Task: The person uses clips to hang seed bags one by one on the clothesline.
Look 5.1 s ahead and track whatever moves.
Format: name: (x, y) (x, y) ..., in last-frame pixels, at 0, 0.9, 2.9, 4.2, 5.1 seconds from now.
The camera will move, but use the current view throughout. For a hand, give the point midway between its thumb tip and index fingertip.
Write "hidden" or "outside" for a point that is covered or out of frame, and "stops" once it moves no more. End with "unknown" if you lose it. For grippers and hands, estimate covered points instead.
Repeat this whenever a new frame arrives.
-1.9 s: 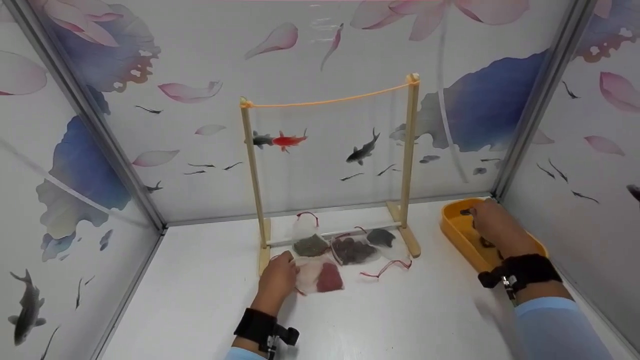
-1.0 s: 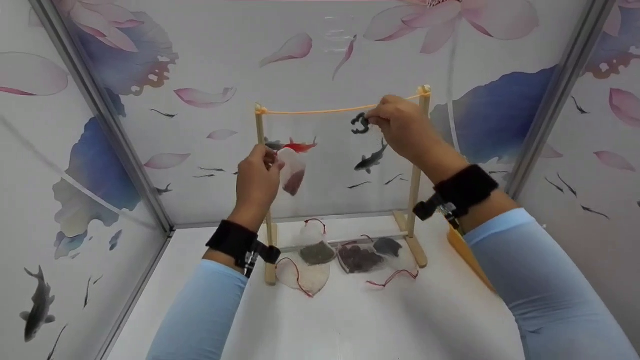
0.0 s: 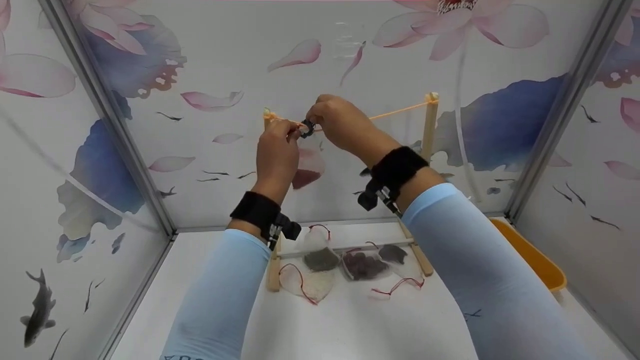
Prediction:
mesh bag of red seeds: (308, 168) (322, 184) stops
left hand: (306, 132) (279, 227) (277, 276) (278, 276) (285, 271)
right hand: (317, 123) (391, 192) (489, 243) (413, 240) (418, 233)

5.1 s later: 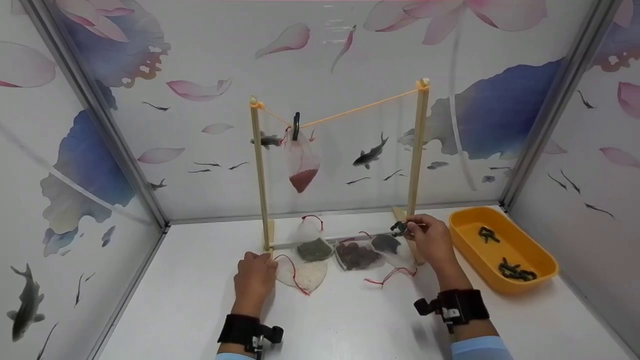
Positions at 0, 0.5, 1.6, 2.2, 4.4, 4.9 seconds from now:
mesh bag of white seeds: (302, 274) (303, 275) (318, 158) (322, 159) (324, 168) (324, 168)
dark green clip: (399, 228) (394, 229) (342, 109) (325, 122) (324, 135) (324, 135)
left hand: (277, 262) (287, 257) (317, 132) (322, 127) (270, 267) (270, 268)
right hand: (410, 223) (407, 224) (352, 100) (330, 112) unknown

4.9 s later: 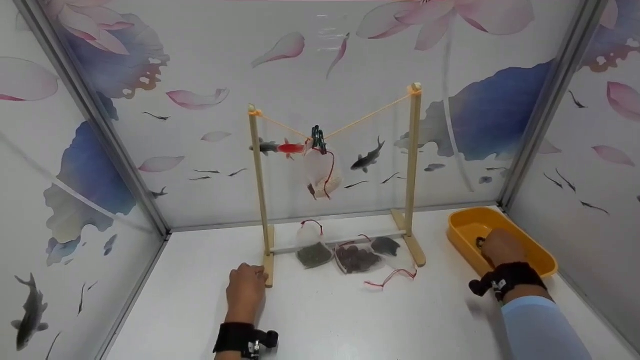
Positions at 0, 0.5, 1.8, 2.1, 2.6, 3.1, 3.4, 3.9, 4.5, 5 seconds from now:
mesh bag of green seeds: (314, 253) (314, 253) (314, 253) (314, 253) (314, 252) (301, 229) (289, 190) (294, 160) (298, 161) (298, 171)
dark green clip: hidden (463, 213) (396, 222) (391, 224) (389, 227) (385, 223) (370, 194) (323, 119) (306, 128) (305, 138)
left hand: (271, 273) (271, 272) (280, 252) (298, 233) (309, 233) (301, 213) (287, 175) (292, 136) (297, 136) (298, 148)

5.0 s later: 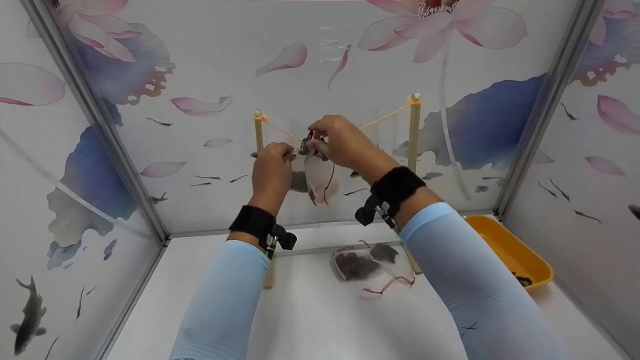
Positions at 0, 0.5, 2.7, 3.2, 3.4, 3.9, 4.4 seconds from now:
dark green clip: hidden hidden hidden hidden hidden (471, 236) (449, 228)
left hand: (299, 155) (295, 184) (271, 277) stops
right hand: (313, 140) (377, 161) unknown

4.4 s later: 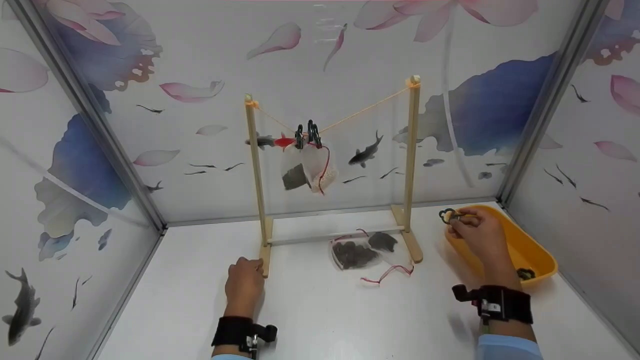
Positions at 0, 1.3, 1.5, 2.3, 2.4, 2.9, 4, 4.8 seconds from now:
mesh bag of dark gray seeds: (383, 244) (383, 244) (383, 244) (383, 240) (382, 240) (375, 234) (280, 175) (281, 176)
dark green clip: (449, 216) (435, 221) (433, 220) (432, 220) (431, 220) (432, 215) (341, 125) (292, 127)
left hand: (267, 266) (271, 263) (304, 254) (403, 267) (401, 266) (377, 220) (275, 139) (286, 129)
right hand: (455, 218) (446, 221) (446, 220) (441, 220) (441, 220) (439, 216) (354, 127) (295, 122)

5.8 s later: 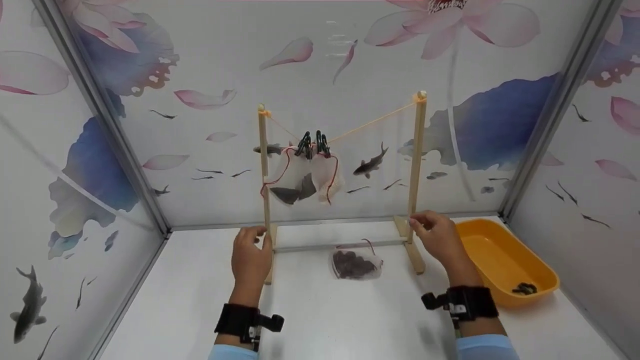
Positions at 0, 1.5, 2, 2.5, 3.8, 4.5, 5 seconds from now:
dark green clip: (524, 289) hidden hidden (481, 237) (334, 261) (319, 254) (317, 251)
left hand: (274, 232) (275, 273) (275, 274) (279, 264) (332, 263) (316, 259) (313, 256)

